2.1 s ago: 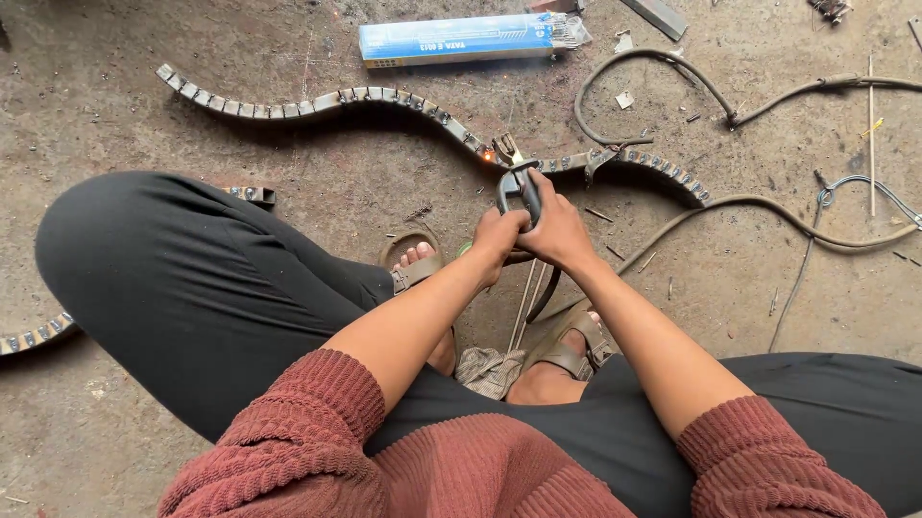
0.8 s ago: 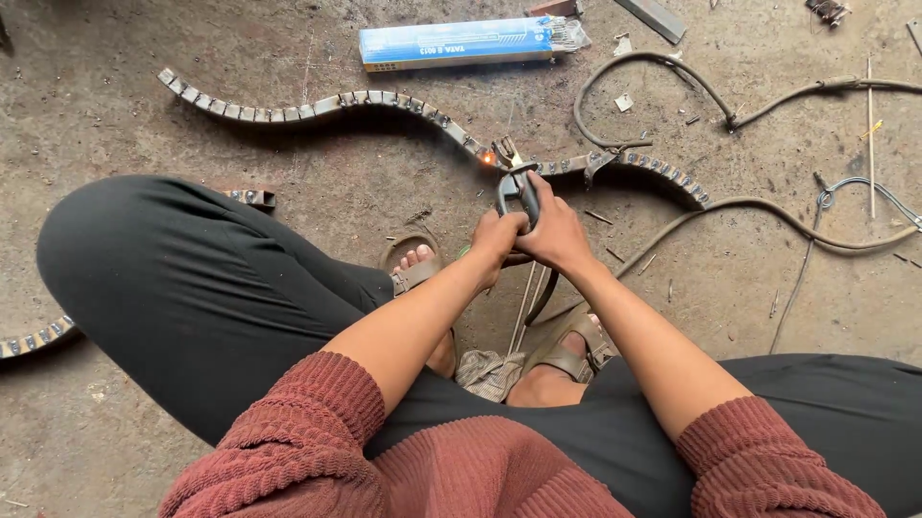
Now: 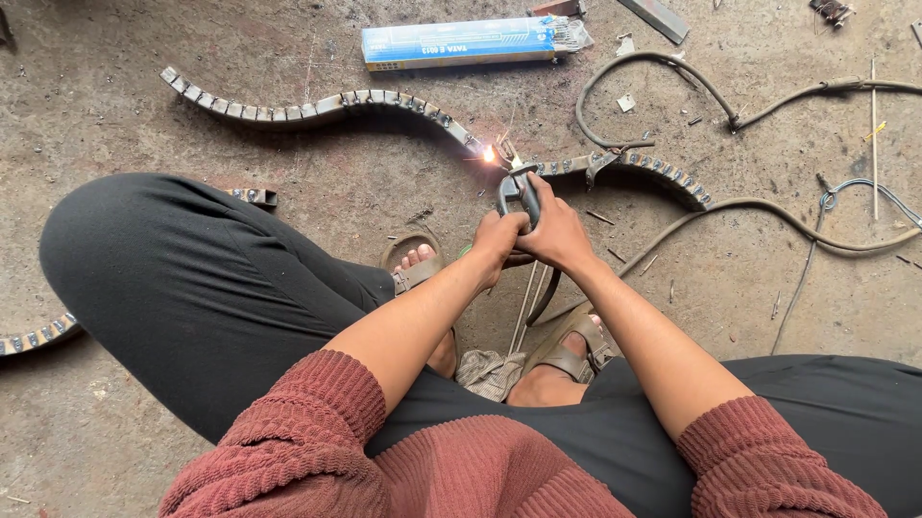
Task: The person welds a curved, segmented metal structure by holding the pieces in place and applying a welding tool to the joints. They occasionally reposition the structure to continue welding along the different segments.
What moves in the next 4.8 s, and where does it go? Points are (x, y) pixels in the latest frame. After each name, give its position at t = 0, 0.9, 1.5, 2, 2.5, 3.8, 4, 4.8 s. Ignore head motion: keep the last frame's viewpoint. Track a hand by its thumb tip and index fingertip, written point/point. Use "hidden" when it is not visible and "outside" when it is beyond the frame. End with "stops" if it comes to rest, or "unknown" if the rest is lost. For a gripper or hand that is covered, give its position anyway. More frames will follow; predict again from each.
left hand: (525, 221)/(527, 221) (525, 221)/(528, 220) (525, 220)/(527, 221) (525, 220)/(528, 219) (525, 221)/(525, 220) (524, 193)/(532, 212) (515, 193)/(528, 215) (533, 200)/(541, 209)
right hand: (516, 235)/(535, 173) (515, 231)/(537, 170) (514, 230)/(536, 170) (514, 230)/(538, 169) (516, 231)/(536, 170) (530, 200)/(542, 176) (516, 221)/(536, 173) (523, 210)/(551, 157)

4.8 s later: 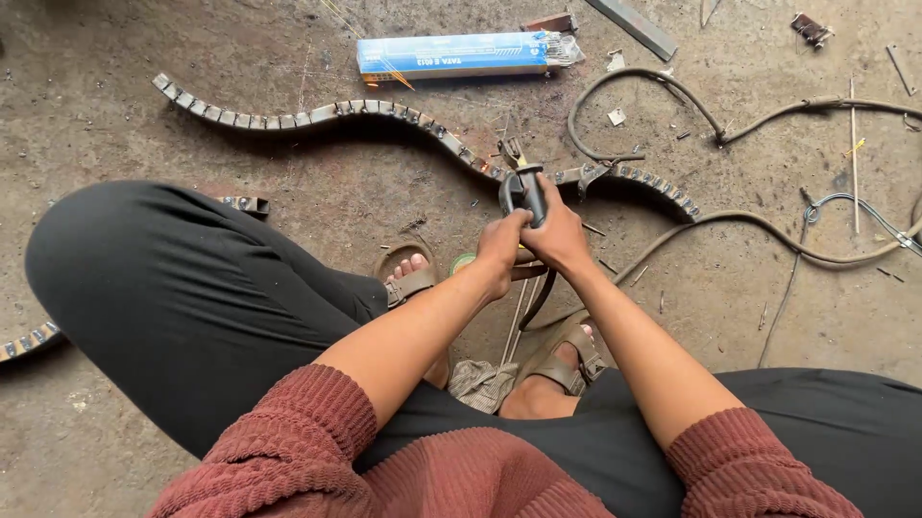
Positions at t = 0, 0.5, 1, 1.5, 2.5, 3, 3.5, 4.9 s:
left hand: (525, 212)/(533, 220) (523, 219)/(529, 227) (518, 200)/(527, 221) (527, 222)/(530, 224) (524, 201)/(525, 218) (526, 222)/(528, 224) (525, 225)/(524, 226) (521, 228)/(516, 232)

